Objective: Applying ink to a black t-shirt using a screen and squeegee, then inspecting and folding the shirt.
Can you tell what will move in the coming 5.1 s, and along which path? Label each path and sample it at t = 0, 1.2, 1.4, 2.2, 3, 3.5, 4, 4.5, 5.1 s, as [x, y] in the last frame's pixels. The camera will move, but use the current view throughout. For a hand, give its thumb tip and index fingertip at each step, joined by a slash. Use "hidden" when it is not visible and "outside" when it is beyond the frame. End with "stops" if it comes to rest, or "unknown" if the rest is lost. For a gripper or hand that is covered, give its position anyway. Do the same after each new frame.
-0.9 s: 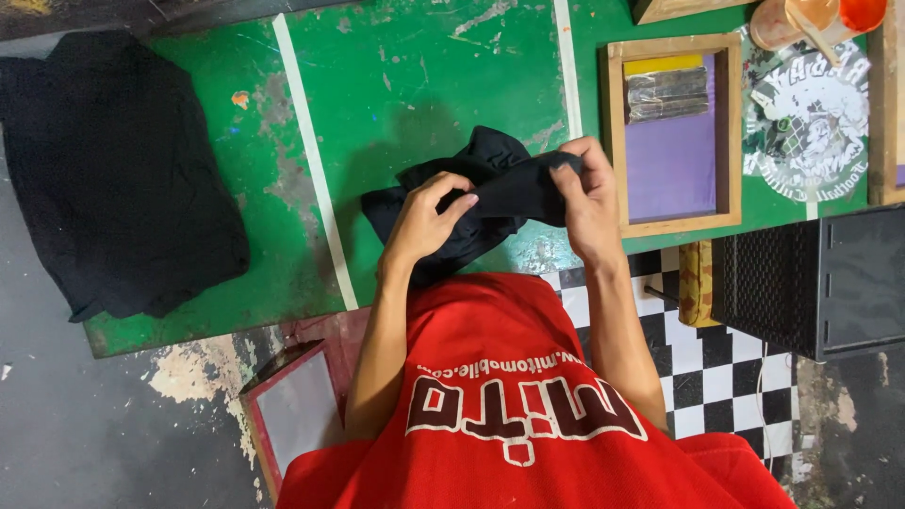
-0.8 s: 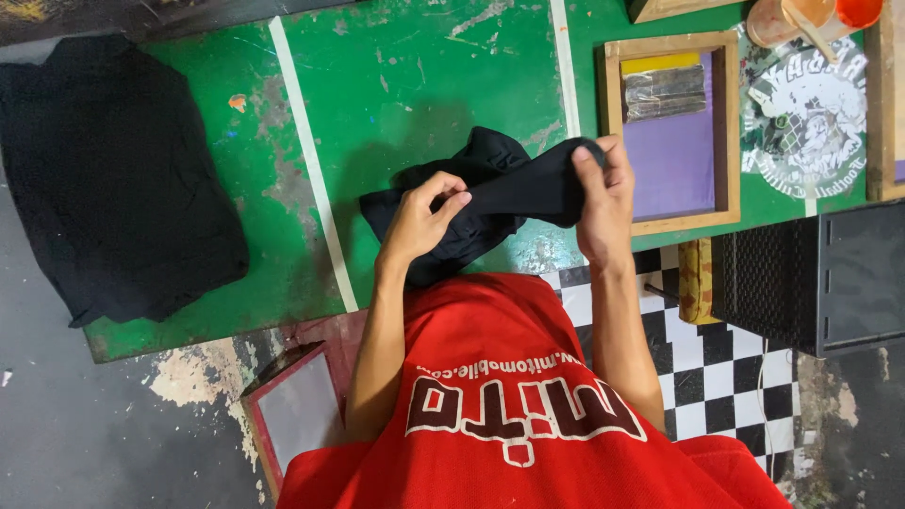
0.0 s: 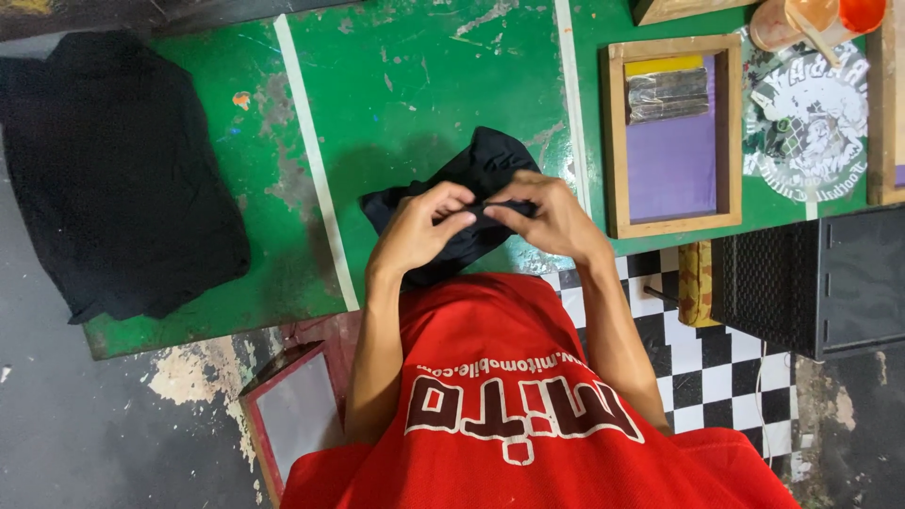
black t-shirt: [467, 205] [473, 204] [476, 202] [476, 202] [486, 191] [475, 210] [495, 197] [472, 187] [461, 203]
left hand: [468, 217]/[472, 197] [467, 200]/[457, 182] [482, 204]/[471, 184] [481, 211]/[472, 185] [463, 239]/[457, 246] [433, 224]/[431, 233] [460, 226]/[462, 234] [404, 172]/[413, 194] [460, 221]/[455, 228]
right hand: [487, 213]/[485, 207] [486, 198]/[503, 215] [478, 189]/[505, 224] [478, 192]/[472, 171] [459, 250]/[448, 219] [524, 208]/[526, 190] [459, 237]/[460, 209] [456, 194]/[471, 191] [481, 220]/[486, 216]

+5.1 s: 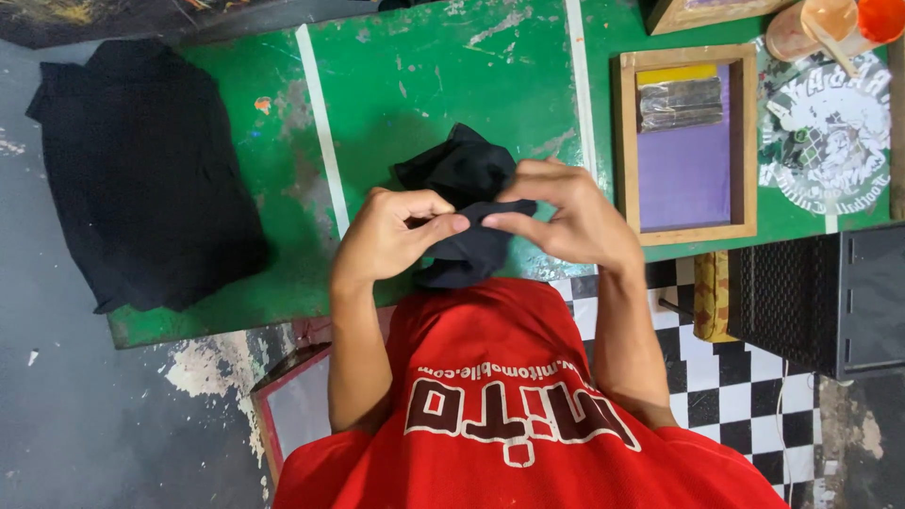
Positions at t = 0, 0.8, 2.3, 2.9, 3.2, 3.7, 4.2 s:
black t-shirt: [464, 202] [469, 208] [472, 270] [486, 250] [488, 250] [474, 208] [452, 177]
left hand: [463, 219]/[458, 227] [453, 226]/[446, 238] [378, 283]/[389, 251] [341, 269]/[358, 242] [335, 262]/[344, 245] [316, 188]/[311, 172] [316, 99]/[281, 88]
right hand: [484, 218]/[489, 215] [505, 215]/[504, 223] [562, 250]/[562, 235] [620, 215]/[623, 207] [627, 237]/[629, 230] [615, 114]/[613, 111] [542, 57]/[565, 9]

